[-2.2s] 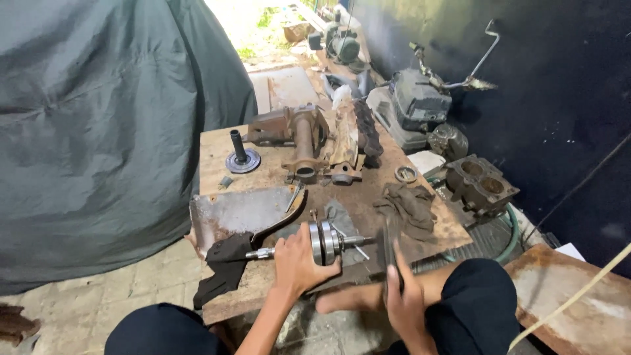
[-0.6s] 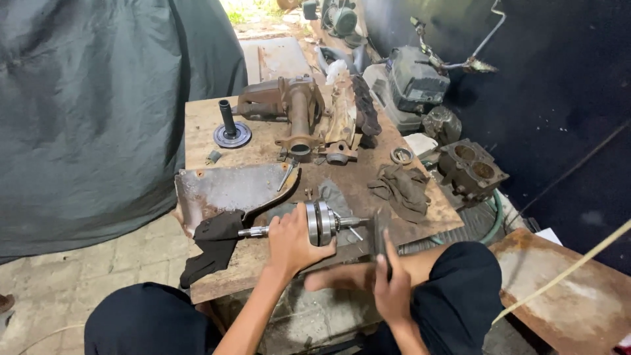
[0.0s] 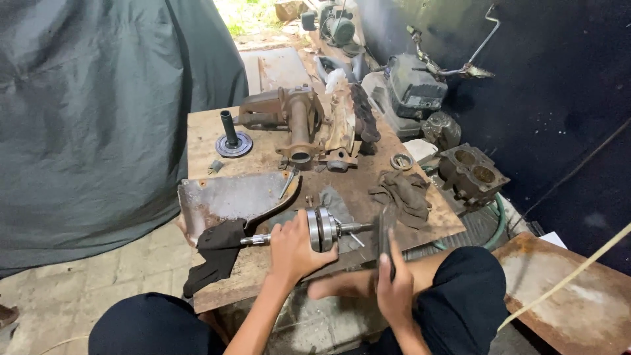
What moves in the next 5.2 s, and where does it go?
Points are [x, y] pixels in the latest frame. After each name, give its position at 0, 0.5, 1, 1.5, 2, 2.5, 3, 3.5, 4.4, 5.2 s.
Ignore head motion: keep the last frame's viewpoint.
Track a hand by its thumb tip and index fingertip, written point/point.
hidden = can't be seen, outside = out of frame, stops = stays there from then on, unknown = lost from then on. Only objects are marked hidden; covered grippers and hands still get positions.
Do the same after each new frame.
wire brush: [385, 236] [386, 248] [382, 246] [385, 250] [381, 249] [379, 226] [378, 216] [386, 221] [385, 255] [376, 219]
right hand: [385, 259]/[391, 234] [386, 265]/[393, 239] [382, 268]/[385, 243] [385, 269]/[389, 244] [379, 269]/[384, 244] [377, 252]/[384, 228] [376, 240]/[381, 212] [385, 244]/[390, 218] [385, 275]/[390, 254] [376, 245]/[379, 216]

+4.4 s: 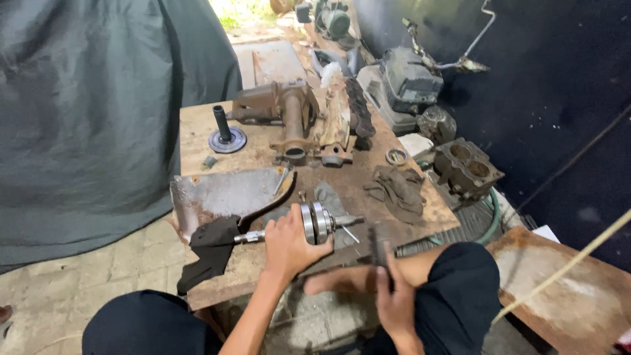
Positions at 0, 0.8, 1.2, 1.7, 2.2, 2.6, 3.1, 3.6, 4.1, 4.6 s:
wire brush: [380, 251] [371, 216] [380, 225] [381, 236] [381, 234] [375, 241] [377, 242] [380, 249] stops
right hand: [380, 272]/[384, 251] [371, 242]/[374, 213] [377, 252]/[384, 224] [380, 258]/[385, 233] [379, 257]/[385, 232] [372, 263]/[377, 238] [375, 263]/[381, 237] [379, 269]/[383, 244] stops

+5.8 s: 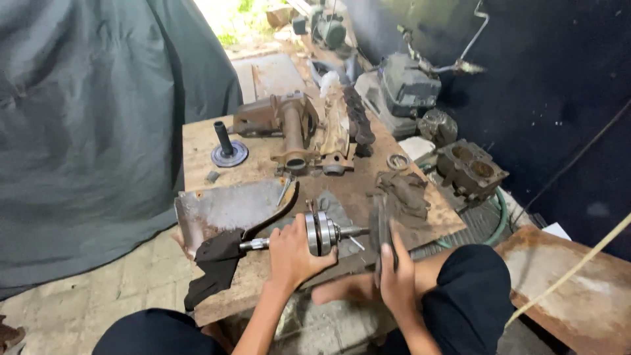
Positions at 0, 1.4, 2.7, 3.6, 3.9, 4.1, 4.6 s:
wire brush: [385, 227] [384, 242] [375, 220] [383, 227] [383, 244] [385, 230] [385, 239]
right hand: [385, 250]/[390, 227] [385, 264]/[389, 238] [375, 243]/[377, 215] [383, 251]/[389, 225] [381, 265]/[387, 239] [384, 254]/[390, 227] [385, 261]/[390, 236]

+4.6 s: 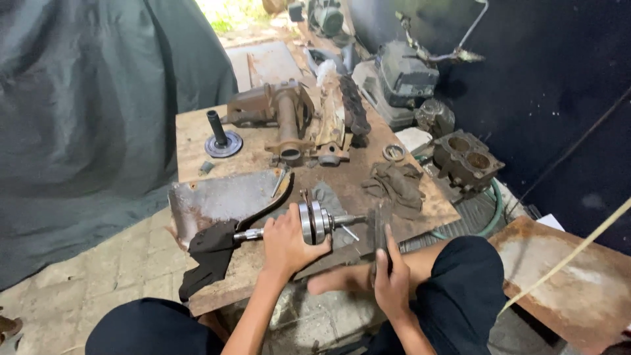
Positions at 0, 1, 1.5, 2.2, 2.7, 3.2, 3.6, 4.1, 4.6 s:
wire brush: [382, 231] [383, 231] [379, 233] [374, 205] [376, 207] [384, 208] [371, 236] [368, 246] [371, 242]
right hand: [380, 253]/[387, 228] [383, 255]/[388, 229] [381, 256]/[384, 230] [376, 230]/[380, 203] [378, 223]/[380, 199] [385, 234]/[391, 208] [371, 258]/[375, 232] [370, 271]/[372, 245] [373, 266]/[374, 240]

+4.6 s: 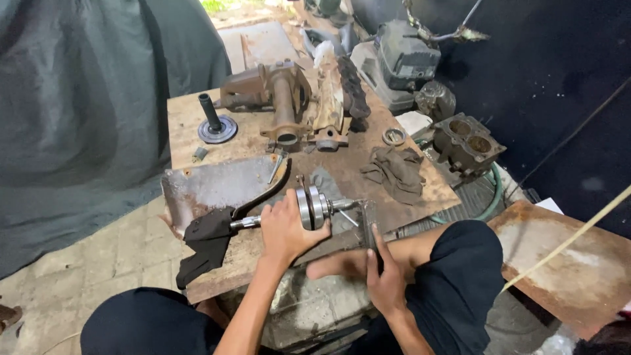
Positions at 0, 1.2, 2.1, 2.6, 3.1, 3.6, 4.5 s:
wire brush: [370, 231] [383, 220] [375, 217] [371, 215] [374, 214] [371, 206] [372, 191]
right hand: [371, 254]/[373, 228] [383, 242]/[388, 217] [373, 240]/[378, 213] [371, 240]/[376, 213] [375, 237]/[379, 211] [369, 229]/[377, 205] [372, 212]/[376, 185]

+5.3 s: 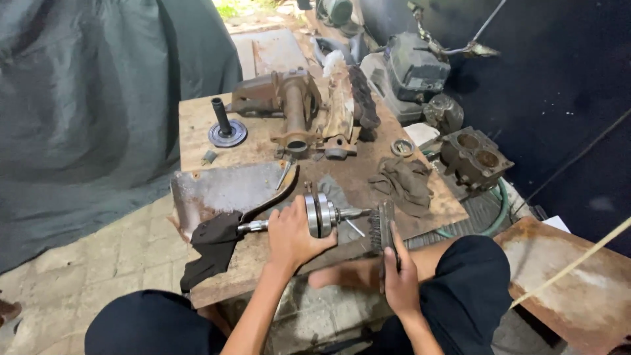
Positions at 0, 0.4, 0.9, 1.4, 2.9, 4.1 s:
wire brush: [386, 230] [385, 220] [381, 220] [385, 227] [378, 220] [398, 249]
right hand: [389, 251]/[392, 224] [388, 243]/[392, 218] [382, 243]/[387, 217] [385, 250]/[390, 225] [378, 245]/[384, 221] [402, 270]/[406, 248]

